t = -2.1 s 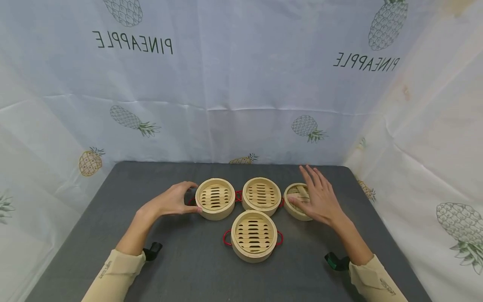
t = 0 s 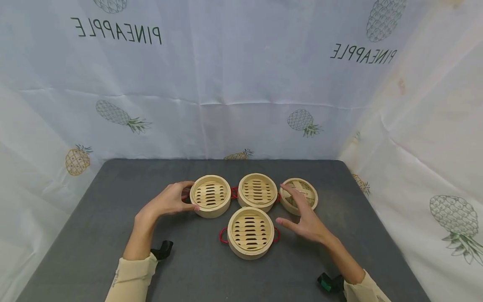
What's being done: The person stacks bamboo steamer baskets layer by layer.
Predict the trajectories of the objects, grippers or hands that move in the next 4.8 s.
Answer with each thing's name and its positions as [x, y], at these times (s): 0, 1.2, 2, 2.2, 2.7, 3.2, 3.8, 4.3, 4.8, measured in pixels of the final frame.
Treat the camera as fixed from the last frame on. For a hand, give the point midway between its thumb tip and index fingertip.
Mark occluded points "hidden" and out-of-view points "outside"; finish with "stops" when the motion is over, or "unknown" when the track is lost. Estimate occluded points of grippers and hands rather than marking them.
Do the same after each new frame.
bamboo steamer basket with red handles: [251, 233] [251, 233] [250, 233] [250, 234] [250, 234] [250, 235] [252, 234] [251, 226] [248, 213]
right hand: [279, 204] [273, 222] [263, 229] [264, 229] [256, 233] [253, 235] [256, 234] [256, 226] [253, 214]

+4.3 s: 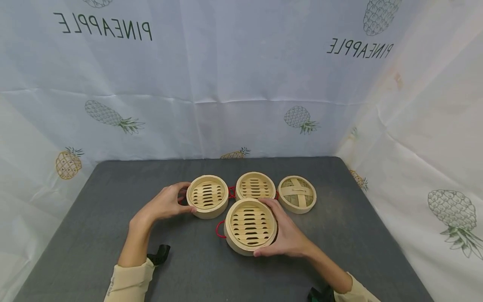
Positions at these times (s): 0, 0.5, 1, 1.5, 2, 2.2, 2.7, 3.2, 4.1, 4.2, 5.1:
bamboo steamer basket with red handles: [250, 226] [246, 213] [243, 203] [241, 194] [238, 190] [236, 188] [233, 185] [227, 185] [215, 185] [214, 185] [211, 186]
right hand: [255, 227] [252, 214] [248, 203] [245, 195] [243, 190] [241, 188] [238, 184] [231, 183] [218, 183] [218, 182] [214, 184]

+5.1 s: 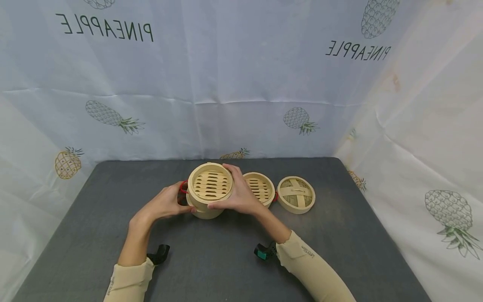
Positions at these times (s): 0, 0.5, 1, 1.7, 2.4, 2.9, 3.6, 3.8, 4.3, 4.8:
right hand: [214, 184] [213, 182] [211, 183] [210, 183] [208, 184] [208, 184] [210, 184] [212, 184] [217, 185] [228, 182]

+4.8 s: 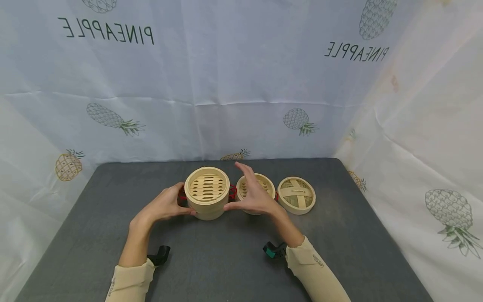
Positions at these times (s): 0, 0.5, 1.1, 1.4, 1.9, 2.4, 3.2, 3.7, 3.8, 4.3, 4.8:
right hand: [229, 183] [241, 180] [250, 179] [252, 179] [251, 181] [251, 185] [252, 190] stops

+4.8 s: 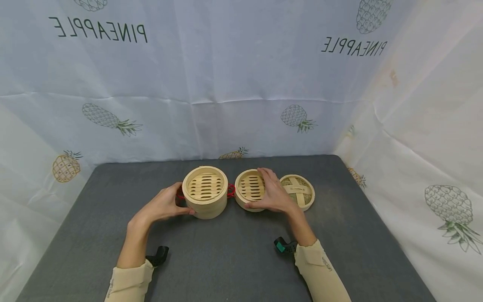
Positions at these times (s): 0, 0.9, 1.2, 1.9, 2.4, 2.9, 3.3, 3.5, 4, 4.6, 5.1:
bamboo steamer basket with red handles: [254, 190] [256, 187] [259, 186] [265, 182] [264, 181] [265, 179] [265, 178] [263, 177] [262, 174] [253, 171] [241, 169]
right hand: [251, 187] [254, 185] [257, 184] [262, 180] [263, 179] [265, 177] [265, 176] [263, 176] [261, 173] [252, 170] [239, 167]

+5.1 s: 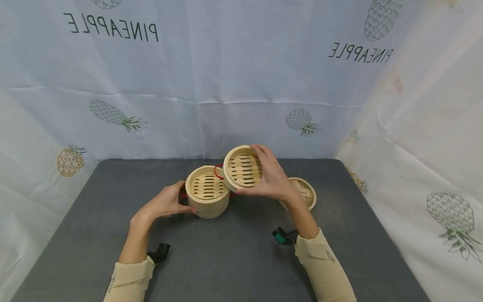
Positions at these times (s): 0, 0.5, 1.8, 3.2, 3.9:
bamboo steamer basket with red handles: [245, 169] [235, 169] [216, 172] [206, 176] [204, 177]
right hand: [243, 168] [233, 167] [214, 171] [203, 175] [202, 175]

